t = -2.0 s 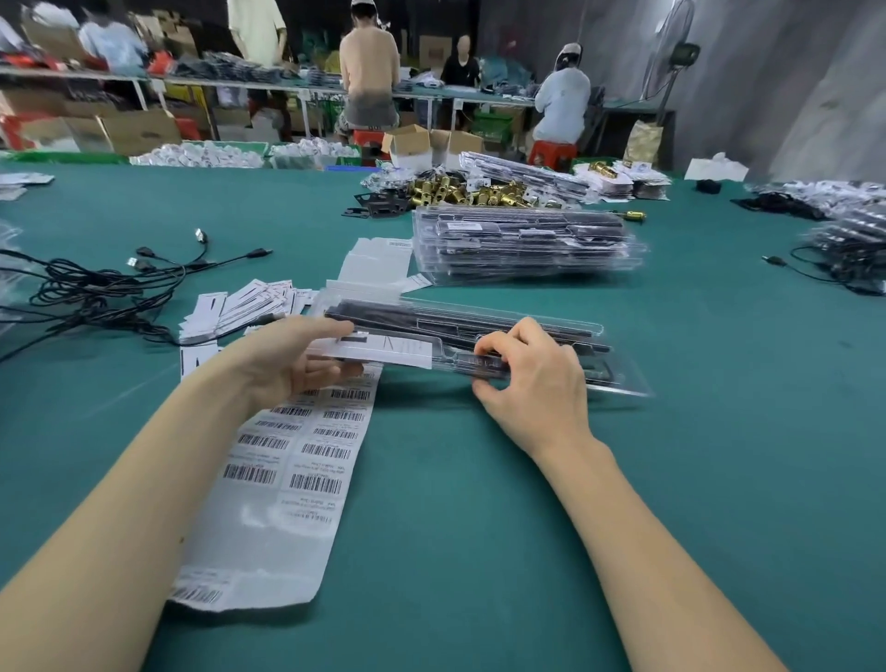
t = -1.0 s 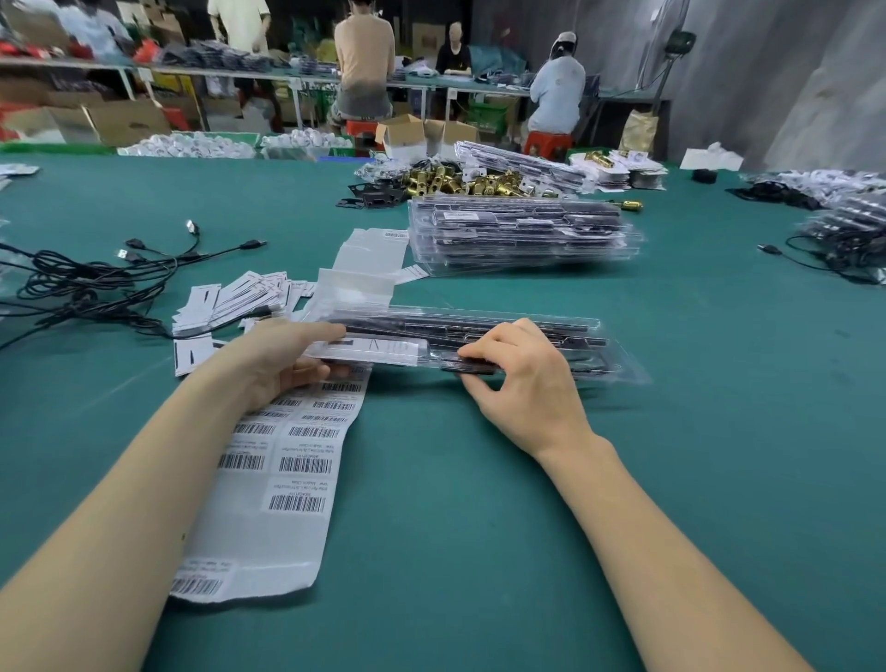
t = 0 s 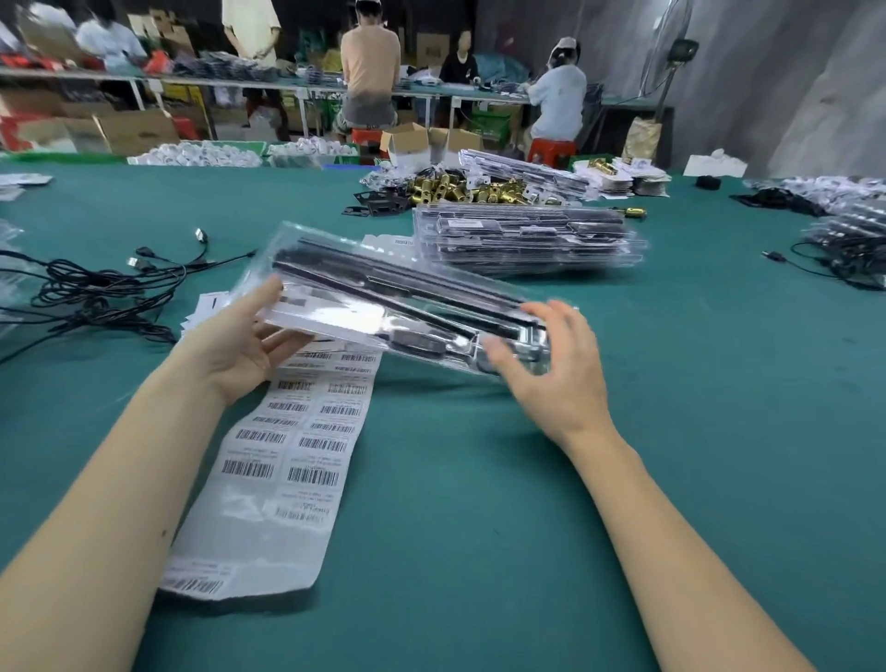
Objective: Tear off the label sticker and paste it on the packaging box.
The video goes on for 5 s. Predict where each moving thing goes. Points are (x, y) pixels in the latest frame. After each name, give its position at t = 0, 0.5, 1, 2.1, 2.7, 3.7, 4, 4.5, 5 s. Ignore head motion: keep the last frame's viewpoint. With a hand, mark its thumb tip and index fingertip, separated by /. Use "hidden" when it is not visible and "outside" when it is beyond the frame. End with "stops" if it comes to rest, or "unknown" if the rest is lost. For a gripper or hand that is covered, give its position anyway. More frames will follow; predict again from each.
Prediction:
clear plastic package with black rods: (401, 302) (411, 293) (383, 295) (406, 318) (380, 299) (420, 312) (404, 346) (455, 328) (471, 335)
left hand: (287, 277)/(291, 290) (293, 272)/(295, 291) (389, 322)/(383, 325) (384, 315)/(405, 323) (386, 271)/(398, 295) (404, 304)/(397, 289) (374, 303)/(397, 315) (347, 319)/(313, 295) (337, 305)/(321, 308)
right hand: (487, 343)/(515, 310) (537, 332)/(535, 302) (528, 351)/(505, 322) (553, 328)/(550, 335) (493, 305)/(494, 301) (502, 318)/(469, 314) (476, 310)/(460, 312) (473, 334)/(467, 347) (502, 365)/(491, 387)

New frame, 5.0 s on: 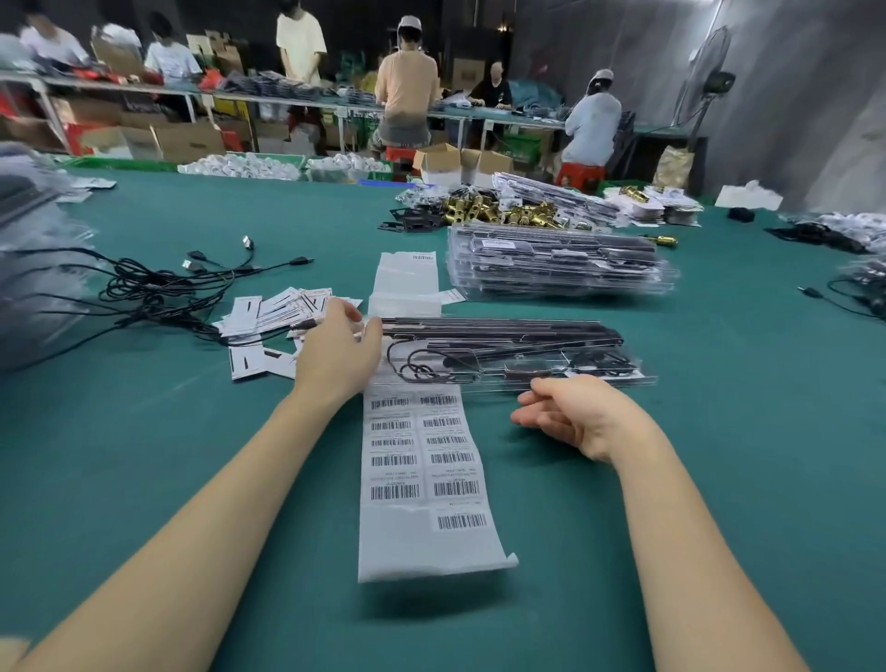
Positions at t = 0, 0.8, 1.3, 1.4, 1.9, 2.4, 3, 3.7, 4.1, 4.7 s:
barcode label sheet: (415, 412) (411, 410) (409, 406) (412, 405) (411, 408) (410, 399) (402, 383) (417, 396) (413, 403) (411, 416)
barcode sticker: hidden hidden (430, 381) (430, 381) (430, 381) (430, 377) (420, 367) (491, 334) (487, 340) (452, 341)
left hand: (375, 316)/(359, 318) (423, 370)/(420, 345) (405, 389)/(406, 375) (404, 398)/(407, 382) (405, 397)/(405, 382) (398, 395)/(403, 374) (405, 359)/(405, 365) (414, 404)/(413, 382) (430, 400)/(419, 343) (442, 339)/(432, 340)
right hand: (530, 383)/(518, 404) (433, 444)/(430, 420) (449, 392)/(447, 383) (443, 389)/(440, 376) (420, 384)/(423, 377) (419, 382)/(423, 368) (418, 363)/(412, 362) (492, 333)/(489, 317) (496, 324)/(496, 321) (462, 334)/(465, 336)

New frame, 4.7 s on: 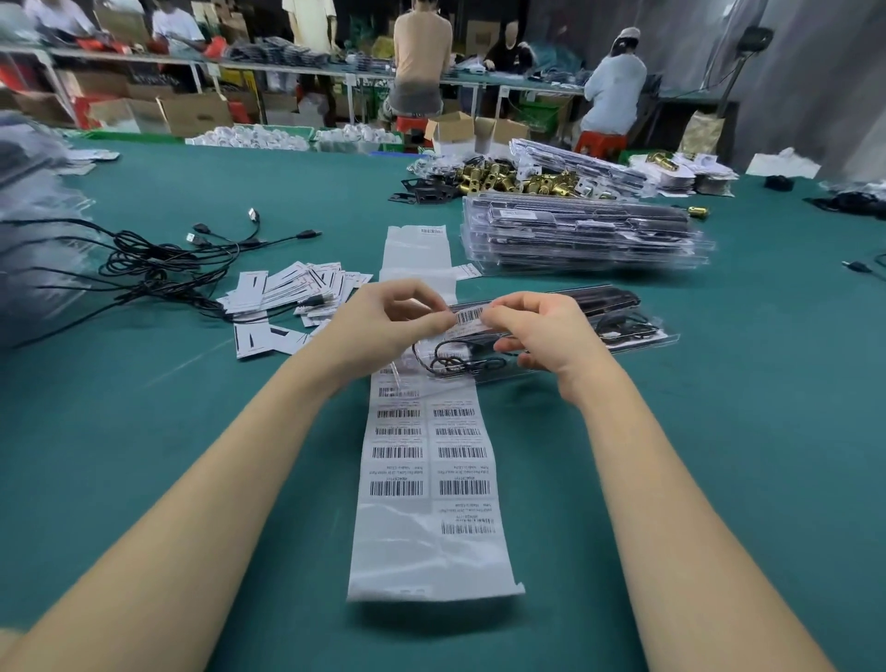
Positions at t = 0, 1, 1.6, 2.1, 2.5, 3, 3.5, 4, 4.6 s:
clear plastic package with black rods: (526, 333) (526, 333) (526, 333) (526, 333) (526, 333) (526, 333) (532, 332) (553, 307) (612, 300)
barcode label sheet: (424, 399) (424, 399) (424, 399) (424, 399) (424, 399) (424, 399) (424, 399) (424, 399) (457, 357)
barcode sticker: (469, 319) (449, 346) (452, 347) (457, 351) (446, 350) (448, 350) (454, 342) (477, 314) (534, 298)
left hand: (458, 317)/(447, 318) (437, 337)/(435, 344) (436, 342)/(434, 345) (433, 350)/(455, 354) (397, 350)/(433, 349) (395, 337)/(445, 343) (385, 296)/(374, 311) (456, 311)/(413, 281) (534, 326)/(489, 302)
right hand: (480, 312)/(484, 314) (464, 330)/(470, 335) (464, 332)/(470, 336) (470, 340)/(472, 339) (474, 347)/(451, 339) (485, 352)/(453, 341) (499, 346)/(482, 357) (511, 324)/(493, 339) (465, 363)/(469, 358)

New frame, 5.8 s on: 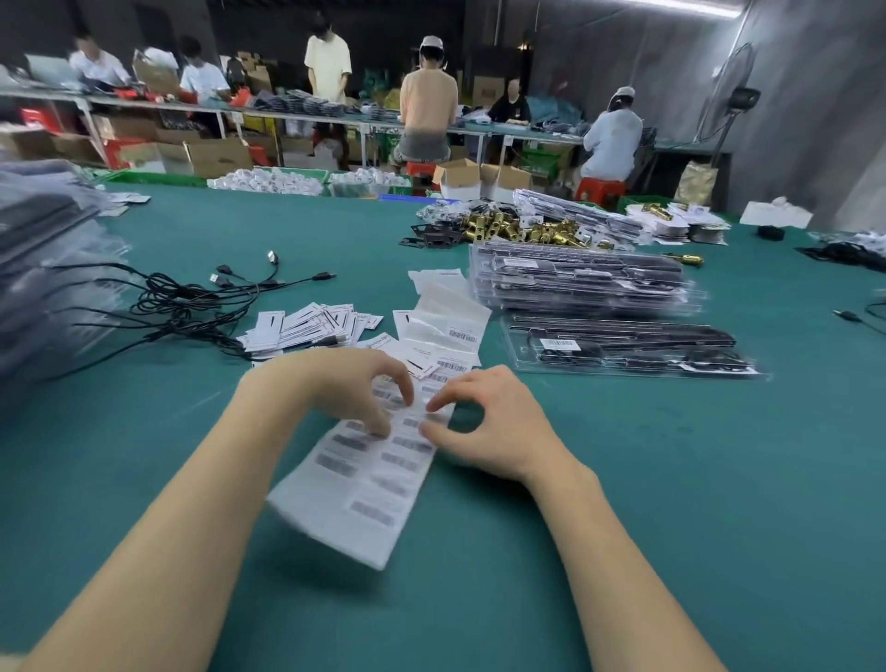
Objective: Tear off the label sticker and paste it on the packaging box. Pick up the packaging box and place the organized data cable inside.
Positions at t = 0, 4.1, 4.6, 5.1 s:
barcode label sheet: (399, 420) hidden hidden (308, 453)
clear plastic package with black rods: hidden outside (3, 330) (249, 254)
black USB data cable: hidden outside outside (188, 291)
right hand: (420, 427)/(427, 410) outside/(89, 354) (85, 325)/(103, 344) (300, 251)/(277, 256)

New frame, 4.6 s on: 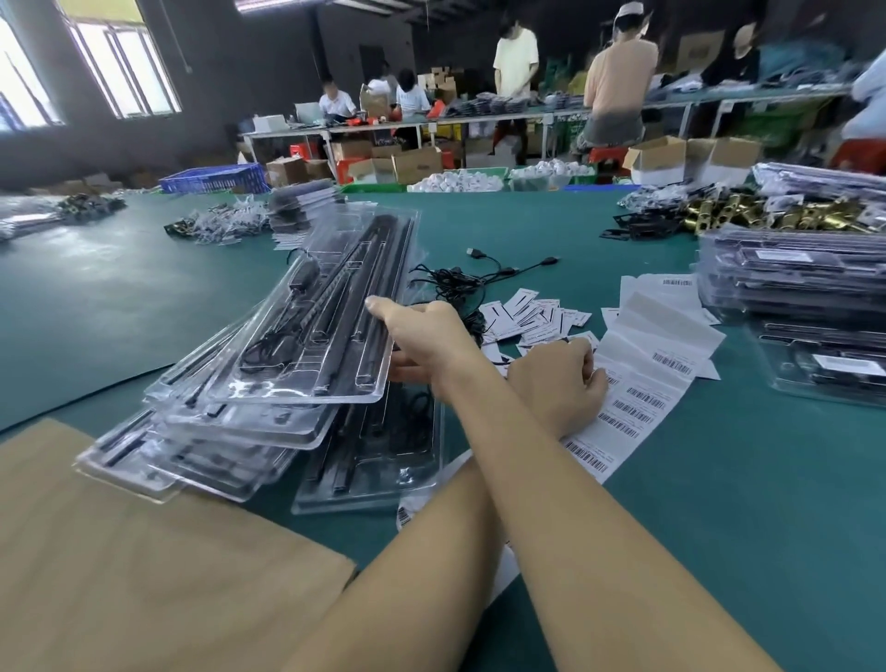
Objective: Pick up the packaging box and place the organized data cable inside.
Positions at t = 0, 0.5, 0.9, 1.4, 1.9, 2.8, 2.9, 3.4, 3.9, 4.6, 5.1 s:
barcode label sheet: hidden (592, 449) (612, 445) (640, 476) stops
clear plastic package with black rods: (325, 308) (498, 246) (625, 238) (820, 267) (769, 380) (709, 464) (712, 451) (773, 358) (698, 297) outside outside
black USB data cable: (271, 349) (455, 281) (576, 265) (732, 262) (647, 384) (595, 408) (603, 405) (738, 396) (627, 303) (671, 354) (662, 352)
right hand: (371, 307)/(379, 323) (541, 244)/(519, 250) (664, 263)/(626, 266) (801, 324)/(787, 301) (721, 417)/(719, 388) (805, 386)/(805, 412) (811, 371)/(805, 412) (806, 354)/(803, 385) (817, 395)/(755, 302) (762, 415)/(741, 358) (797, 450)/(767, 404)

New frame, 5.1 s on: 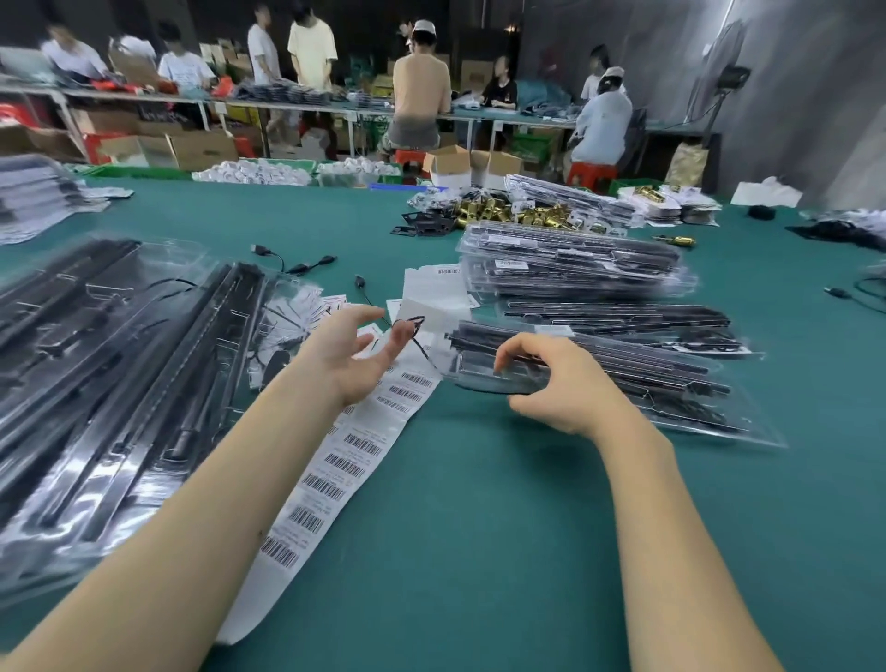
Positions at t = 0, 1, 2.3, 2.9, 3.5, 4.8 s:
clear plastic package with black rods: (609, 384) (618, 401) stops
black USB data cable: (415, 337) (461, 364) (434, 325) (429, 331) (435, 321) (421, 316)
left hand: (389, 309)/(382, 320) (468, 367)/(495, 353) (438, 305)/(440, 291) (437, 306)/(417, 304) (444, 312)/(434, 303) (426, 323)/(418, 306)
right hand: (516, 401)/(494, 369) (480, 324)/(464, 301) (449, 363)/(462, 346) (454, 391)/(435, 377) (450, 326)/(457, 317) (444, 333)/(441, 318)

